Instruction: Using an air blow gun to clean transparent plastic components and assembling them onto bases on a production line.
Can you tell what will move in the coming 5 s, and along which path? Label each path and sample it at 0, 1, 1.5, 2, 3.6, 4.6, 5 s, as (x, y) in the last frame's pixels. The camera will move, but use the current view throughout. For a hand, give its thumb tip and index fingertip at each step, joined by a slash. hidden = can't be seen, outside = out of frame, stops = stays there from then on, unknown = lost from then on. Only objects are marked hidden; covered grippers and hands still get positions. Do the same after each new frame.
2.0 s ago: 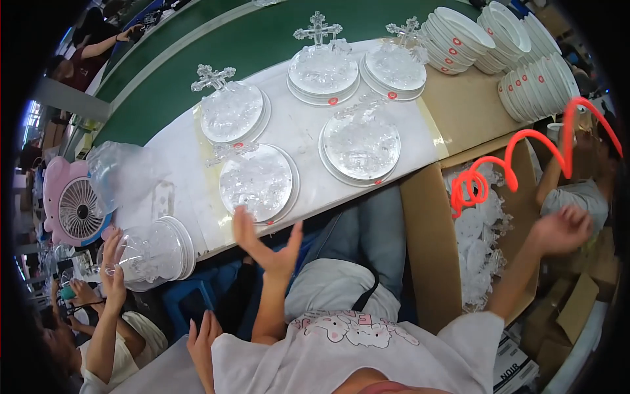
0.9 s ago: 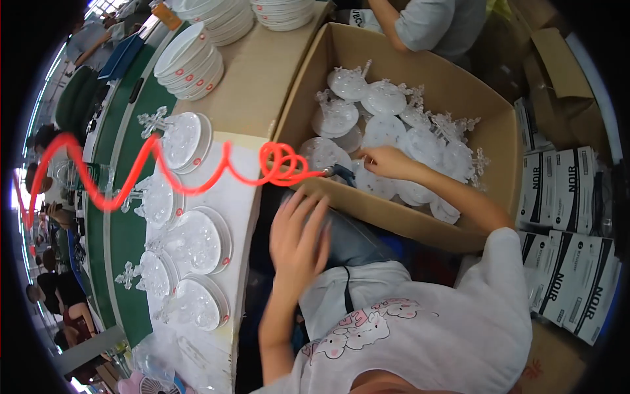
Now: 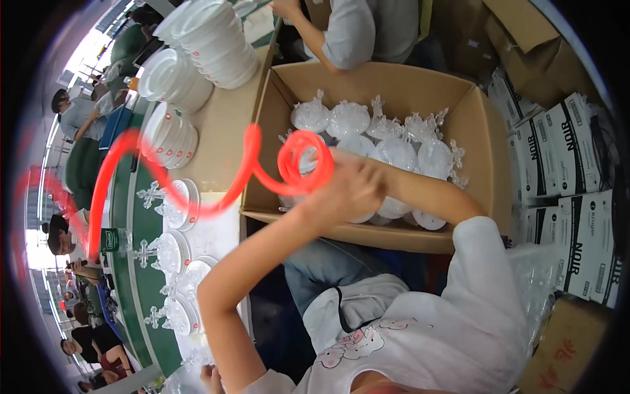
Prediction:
blue air blow gun: hidden (473, 145) (461, 168) (454, 174) (402, 162) (395, 171) (403, 167)
clear plastic cross figurine: (396, 154) (393, 162) (408, 160) (411, 154) (321, 136) (318, 137) (312, 137)
left hand: (358, 197)/(365, 186) (384, 139)/(384, 138) (400, 155)/(386, 154) (397, 145)/(397, 150) (303, 135)/(306, 134) (297, 142)/(301, 137) (291, 142)/(293, 138)
right hand: (310, 158)/(317, 170) (491, 174)/(469, 167) (478, 196)/(462, 188) (462, 199)/(452, 198) (418, 198)/(412, 189) (418, 204)/(408, 194) (423, 206)/(411, 192)

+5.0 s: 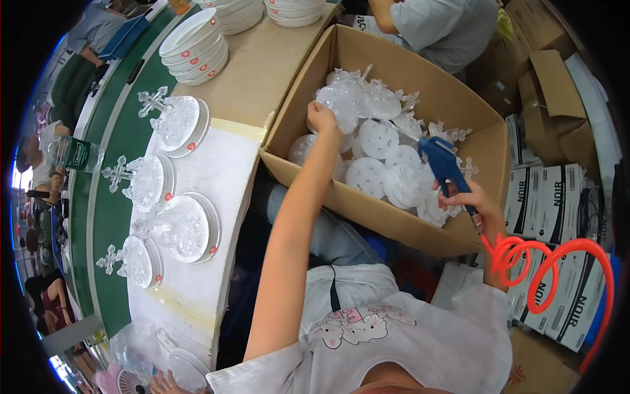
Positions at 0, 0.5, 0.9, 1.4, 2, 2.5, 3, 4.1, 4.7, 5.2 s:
blue air blow gun: (442, 163) (476, 185) (464, 186) (483, 189) (474, 202) (463, 207) (469, 198) (451, 190) (459, 180) (454, 184)
clear plastic cross figurine: (340, 104) (275, 66) (236, 84) (239, 88) stops
clear plastic cross figurine: hidden (406, 186) (406, 186) (406, 186) (401, 181) (400, 139) (392, 130) (374, 115) stops
left hand: (315, 102)/(318, 99) (248, 74)/(255, 63) (210, 87)/(215, 82) (298, 91)/(292, 87) (396, 171)/(384, 174) (398, 129)/(395, 131) (387, 114)/(381, 121) (358, 97)/(347, 112) (362, 100)/(354, 113) (359, 95)/(359, 116)
right hand: (452, 203)/(439, 188) (481, 208)/(469, 198) (469, 209)/(456, 204) (489, 213)/(475, 207) (480, 229)/(464, 219) (469, 239)/(460, 226) (473, 233)/(465, 221) (463, 217)/(454, 206) (464, 216)/(454, 205) (461, 221)/(450, 210)

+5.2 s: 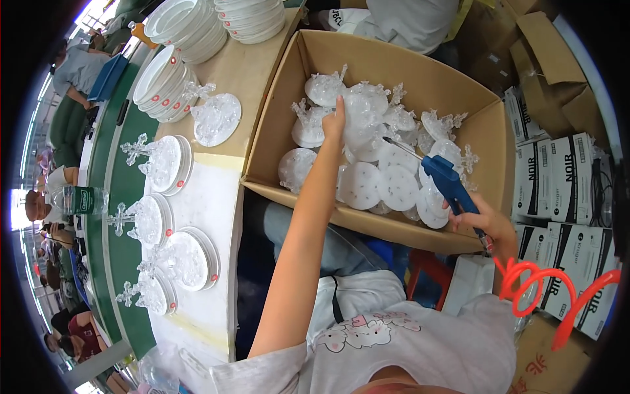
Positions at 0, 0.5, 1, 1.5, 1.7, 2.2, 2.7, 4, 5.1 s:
blue air blow gun: (448, 184) (444, 184) (474, 172) (479, 175) (485, 179) (514, 204) (489, 188) (425, 183) (454, 179)
clear plastic cross figurine: (363, 113) (359, 110) (205, 179) (200, 188) (205, 184) stops
clear plastic cross figurine: hidden hidden (398, 188) (398, 188) (398, 188) (395, 198) (399, 190) (336, 112) (326, 104)
left hand: (340, 98)/(346, 120) (330, 91)/(345, 106) (171, 186)/(183, 171) (160, 206)/(163, 201) (201, 189)/(210, 186) (392, 225)/(413, 182) (385, 216)/(417, 184) (319, 95)/(331, 103) (300, 91)/(325, 91)
right hand: (458, 225)/(446, 213) (465, 226)/(442, 208) (489, 211)/(462, 195) (491, 212)/(466, 198) (496, 215)/(473, 200) (514, 239)/(497, 219) (495, 224)/(474, 206) (440, 223)/(424, 208) (465, 224)/(447, 206)

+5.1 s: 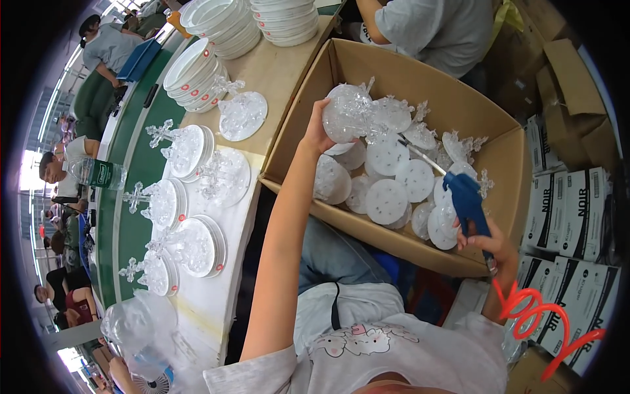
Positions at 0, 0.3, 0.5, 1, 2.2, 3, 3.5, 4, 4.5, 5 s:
blue air blow gun: (467, 201) (459, 209) (455, 206) (443, 206) (465, 207) (489, 223) (485, 212) (476, 215) (440, 200) (452, 190)
clear plastic cross figurine: (350, 113) (352, 115) (350, 113) (348, 112) (277, 67) stops
clear plastic cross figurine: (387, 201) (387, 201) (387, 201) (387, 201) (387, 201) (392, 200) (388, 199) (400, 158) (370, 116) (363, 111)
left hand: (327, 97)/(351, 100) (330, 98)/(354, 102) (327, 97)/(352, 100) (324, 96)/(347, 98) (260, 70)/(244, 84) (365, 217)/(403, 213) (358, 211)/(395, 221) (391, 193)/(407, 166) (356, 105)/(370, 115) (347, 97)/(367, 105)
right hand: (472, 247)/(456, 227) (464, 252)/(449, 232) (460, 251)/(444, 231) (452, 248)/(437, 228) (475, 252)/(448, 233) (492, 264)/(470, 243) (489, 255)/(465, 233) (482, 257)/(459, 236) (444, 241)/(430, 225) (452, 232)/(440, 215)

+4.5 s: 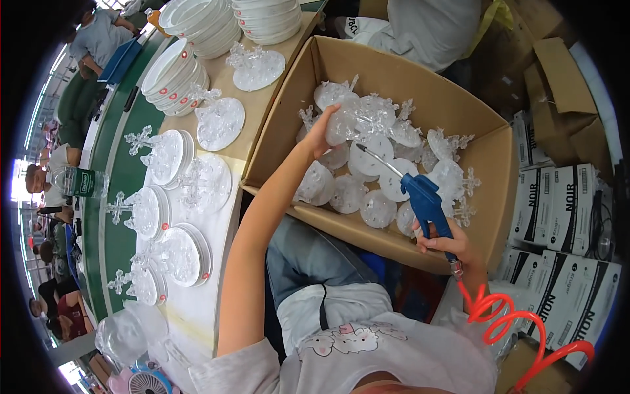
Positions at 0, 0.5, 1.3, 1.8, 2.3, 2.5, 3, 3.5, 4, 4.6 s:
blue air blow gun: (425, 202) (437, 192) (427, 197) (434, 193) (400, 196) (403, 199) (423, 182) (426, 193) (403, 193) (393, 171)
clear plastic cross figurine: (352, 119) (347, 114) (348, 117) (344, 107) (340, 113) (339, 110) (337, 110) (344, 110) (332, 113) (204, 170)
left hand: (338, 104)/(353, 114) (328, 97)/(350, 103) (332, 101)/(336, 106) (318, 92)/(332, 97) (318, 93)/(334, 99) (318, 92)/(337, 98) (321, 95)/(328, 101) (320, 92)/(335, 98) (321, 95)/(323, 102) (198, 167)/(220, 142)
right hand: (430, 244)/(416, 228) (439, 234)/(425, 217) (428, 240)/(415, 222) (436, 231)/(425, 216) (408, 237)/(396, 218) (410, 238)/(400, 219) (419, 227)/(411, 209) (425, 229)/(416, 215) (409, 235)/(398, 219) (399, 163)/(388, 180)

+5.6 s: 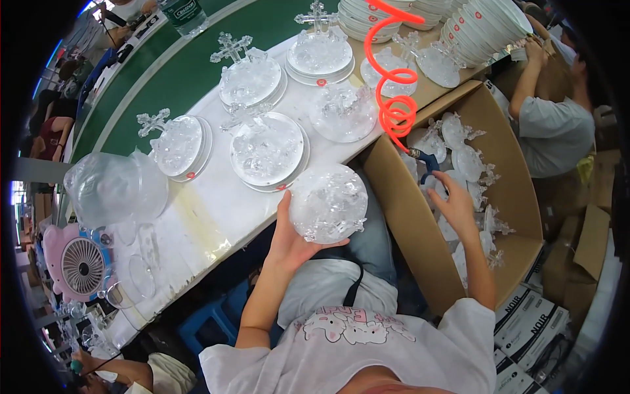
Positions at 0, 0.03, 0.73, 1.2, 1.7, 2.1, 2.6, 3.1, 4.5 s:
clear plastic cross figurine: (329, 203) (333, 203) (438, 210) (456, 221) (457, 224) (456, 226) (453, 215) (476, 226) (348, 213)
clear cross figurine on white base: (268, 149) (268, 149) (268, 149) (268, 149) (273, 143) (255, 163) (213, 200) stops
round white plastic base: outside outside outside outside outside outside outside outside (260, 175)
left hand: (282, 192)/(326, 186) (288, 190)/(330, 187) (326, 202)/(333, 209) (262, 116)/(217, 99) (257, 138)/(243, 119) (239, 161)/(228, 149) (193, 203)/(185, 193) (234, 96)/(228, 71) (271, 216)/(271, 203)
right hand: (429, 190)/(437, 171) (427, 194)/(435, 171) (464, 221)/(468, 206) (481, 231)/(486, 217) (484, 233)/(489, 221) (484, 237)/(487, 223) (477, 226)/(481, 214) (496, 238)/(501, 231) (387, 183)/(387, 165)

